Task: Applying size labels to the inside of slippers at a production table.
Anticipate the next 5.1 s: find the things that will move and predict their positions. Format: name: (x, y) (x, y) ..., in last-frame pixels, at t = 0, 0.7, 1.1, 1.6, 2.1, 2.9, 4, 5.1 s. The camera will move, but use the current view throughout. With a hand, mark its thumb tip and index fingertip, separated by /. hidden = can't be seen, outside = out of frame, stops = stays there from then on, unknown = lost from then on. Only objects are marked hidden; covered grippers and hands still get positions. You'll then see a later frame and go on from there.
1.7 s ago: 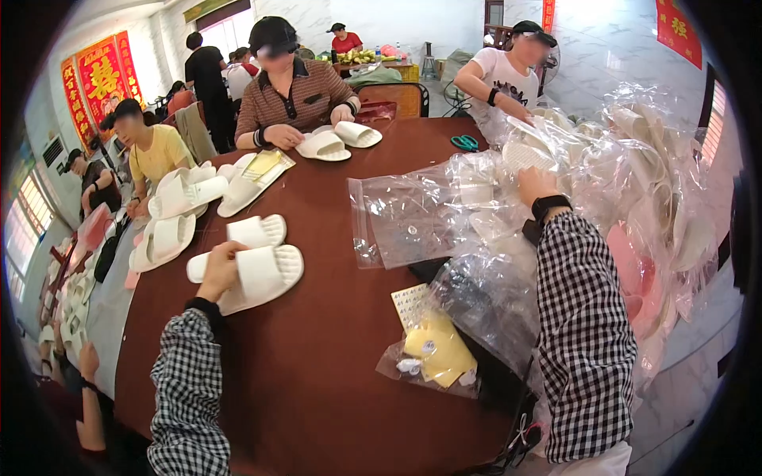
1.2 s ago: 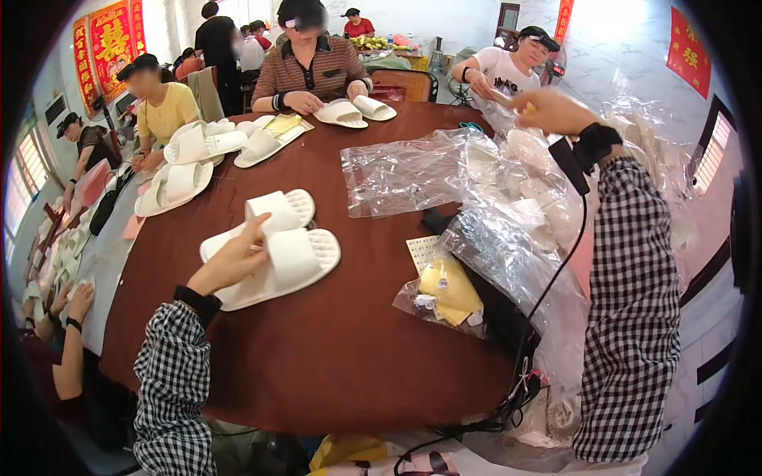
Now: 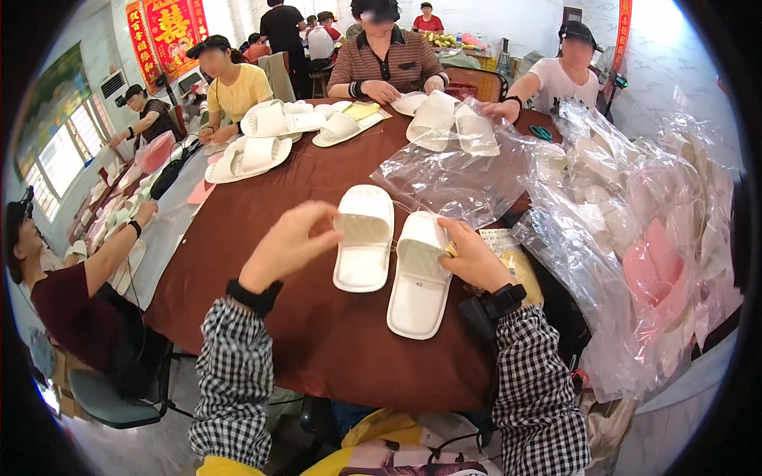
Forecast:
white slipper: (363, 238) (361, 271) (361, 269) (365, 269) (373, 269) stops
white slipper: (421, 274) (439, 268) (438, 262) (439, 263) (434, 270) stops
yellow size sticker sheet: (450, 250) (465, 240) (460, 241) (477, 245) (452, 266) (491, 243) (471, 243) (418, 253)
left hand: (340, 238)/(339, 211) (353, 253)/(359, 216) (358, 253)/(359, 221) (363, 249)/(361, 219) (373, 246)/(372, 210) (371, 307)/(386, 232) (417, 271)/(427, 247) (409, 269)/(409, 260)
right hand: (440, 259)/(443, 219) (461, 250)/(452, 212) (456, 246)/(455, 216) (467, 247)/(463, 242) (448, 269)/(443, 263) (498, 191)/(470, 192) (499, 198)/(463, 211) (431, 233)/(427, 208)

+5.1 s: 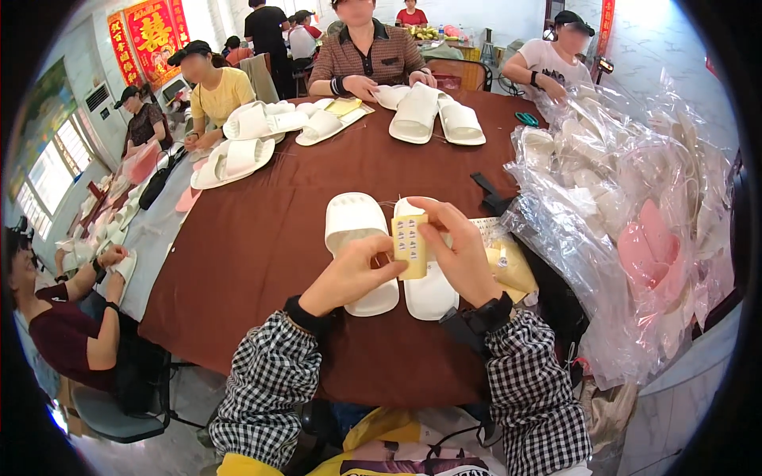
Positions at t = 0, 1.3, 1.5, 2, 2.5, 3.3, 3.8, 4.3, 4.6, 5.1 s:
yellow size sticker sheet: (410, 246) (395, 238) (395, 236) (396, 238) (389, 240) (389, 240) (388, 240) (363, 209) (321, 188) (323, 188)
left hand: (401, 263)/(402, 254) (397, 250)/(398, 216) (397, 248)/(399, 218) (396, 250)/(397, 225) (398, 250)/(397, 230) (397, 249)/(396, 231) (396, 249)/(397, 230) (363, 218)/(359, 198) (323, 194)/(317, 180) (322, 193)/(317, 180)
right hand: (422, 226)/(417, 200) (416, 240)/(411, 218) (412, 245)/(409, 215) (408, 248)/(408, 221) (413, 242)/(414, 232) (416, 240)/(417, 234) (416, 239)/(419, 232) (411, 245)/(416, 239) (385, 263)/(388, 259) (378, 262)/(381, 261)

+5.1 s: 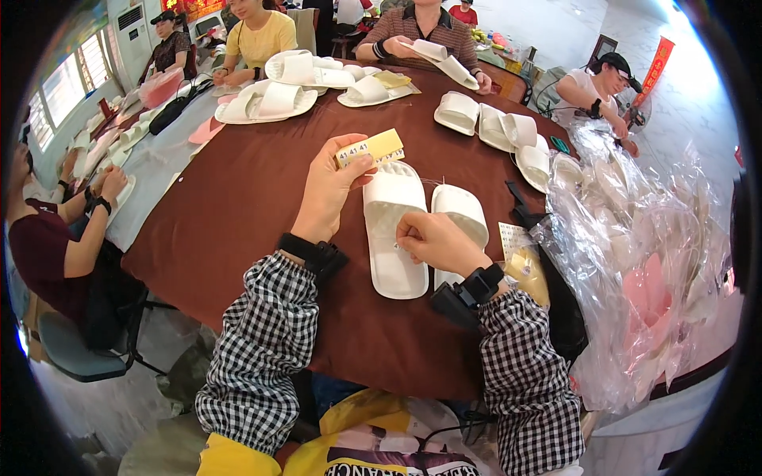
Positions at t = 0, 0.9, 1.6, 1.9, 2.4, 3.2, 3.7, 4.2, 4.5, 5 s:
white slipper: (458, 232) (458, 232) (458, 232) (458, 232) (458, 232) (458, 232) (458, 232) (458, 232) (458, 232) (469, 247)
yellow size sticker sheet: (370, 151) (376, 155) (375, 154) (376, 156) (376, 158) (378, 157) (382, 158) (379, 159) (380, 157) (406, 160)
left hand: (369, 156)/(365, 141) (378, 160)/(371, 144) (377, 161)/(371, 146) (377, 162)/(370, 146) (377, 164)/(371, 148) (372, 163)/(379, 144) (366, 162)/(380, 156) (363, 161)/(379, 156) (366, 162)/(378, 152) (405, 204)/(413, 163)
right hand: (404, 240)/(406, 239) (402, 240)/(408, 235) (425, 264)/(403, 247) (429, 266)/(401, 246) (423, 266)/(404, 246) (420, 269)/(396, 245) (409, 264)/(396, 243) (413, 264)/(390, 240) (412, 262)/(390, 239) (473, 231)/(482, 208)

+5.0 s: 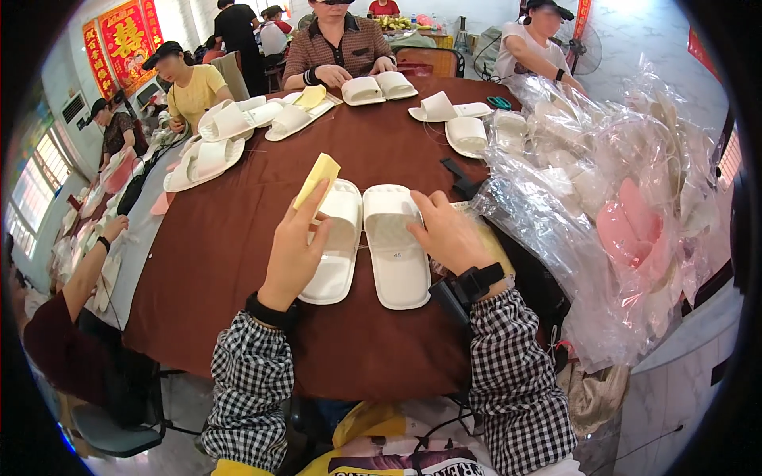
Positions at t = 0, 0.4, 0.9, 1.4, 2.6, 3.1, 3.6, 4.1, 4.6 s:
white slipper: (335, 242) (286, 232) (224, 240) (160, 228) hidden hidden hidden hidden hidden
white slipper: (395, 246) (352, 252) (281, 235) (194, 216) hidden hidden hidden hidden hidden
yellow size sticker sheet: (317, 181) (319, 213) (268, 223) (178, 208) (302, 192) (265, 184) (264, 187) (276, 209) (287, 194)
white slipper: (467, 136) (467, 136) (467, 136) (467, 136) (449, 136) (340, 224) (306, 294) (324, 303) (316, 290)
white slipper: (448, 111) (448, 111) (448, 111) (448, 111) (448, 111) (306, 187) (309, 201) (312, 207) (362, 246)
left hand: (329, 222)/(325, 182) (340, 277)/(325, 213) (286, 270)/(270, 225) (194, 235)/(179, 208) (310, 233)/(305, 191) (296, 217)/(273, 186) (284, 219)/(272, 191) (315, 277)/(282, 215) (308, 258)/(292, 195)
right hand: (413, 224)/(416, 198) (374, 249)/(377, 220) (351, 275)/(337, 257) (354, 277)/(340, 267) (399, 138)/(401, 138) (344, 215)/(328, 188) (327, 338)/(291, 296) (333, 194)/(333, 173) (365, 258)/(376, 219)

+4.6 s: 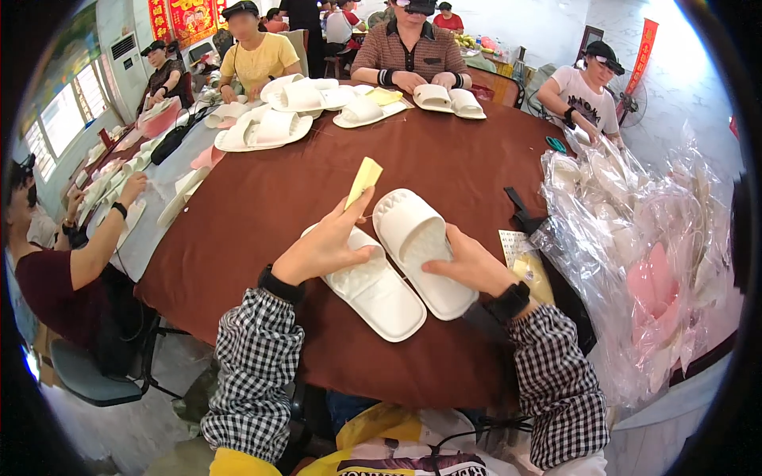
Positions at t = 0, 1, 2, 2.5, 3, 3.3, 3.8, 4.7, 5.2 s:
yellow size sticker sheet: (363, 183) (437, 237) (436, 249) (433, 247) (428, 234) (389, 196) (393, 206) stops
white slipper: (371, 286) (421, 272) (421, 272) (421, 272) (421, 272) (407, 259) (396, 276) stops
white slipper: (423, 252) (456, 237) stops
left hand: (370, 252)/(367, 186) (428, 250)/(435, 224) (430, 259)/(435, 239) (426, 259)/(434, 239) (415, 244)/(418, 222) (395, 237)/(381, 186) (386, 246)/(385, 200) stops
right hand: (425, 264)/(438, 229) (454, 248)/(455, 222) (444, 258)/(452, 244) (445, 253)/(453, 244) (448, 255)/(454, 246) (423, 286)/(424, 285) (418, 277)/(422, 274) (407, 270)/(412, 266) (410, 266)/(412, 261)

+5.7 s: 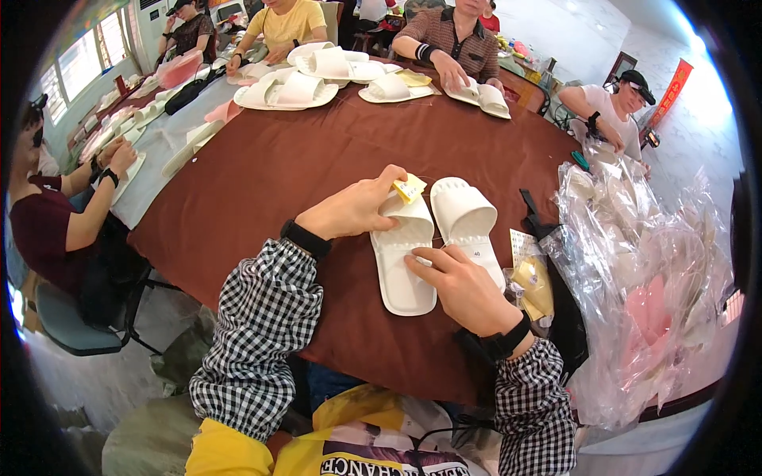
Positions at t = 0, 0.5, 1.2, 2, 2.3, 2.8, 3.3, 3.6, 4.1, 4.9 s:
yellow size sticker sheet: (408, 188) (410, 189) (407, 189) (403, 187) (401, 187) (396, 181) (373, 167) (379, 174) (395, 173) (338, 120)
white slipper: (404, 252) (404, 251) (404, 250) (402, 252) (402, 251) (402, 243) (397, 240) (400, 242) (424, 268) (424, 268)
white slipper: (467, 231) (467, 231) (467, 231) (467, 231) (467, 231) (467, 231) (464, 241) (466, 242) (453, 207) (396, 220)
left hand: (396, 223)/(399, 181) (394, 224)/(400, 182) (394, 223)/(400, 180) (392, 223)/(396, 179) (388, 219)/(395, 175) (384, 216)/(389, 174) (372, 213)/(368, 164) (378, 217)/(373, 170) (398, 189)/(389, 174) (360, 137)/(333, 120)
right hand: (443, 287)/(414, 261) (446, 286)/(415, 261) (444, 289)/(411, 261) (438, 287)/(410, 259) (436, 288)/(407, 259) (451, 267)/(435, 241) (464, 261)/(481, 226) (461, 262)/(485, 219) (447, 258)/(466, 201) (407, 293)/(399, 245)

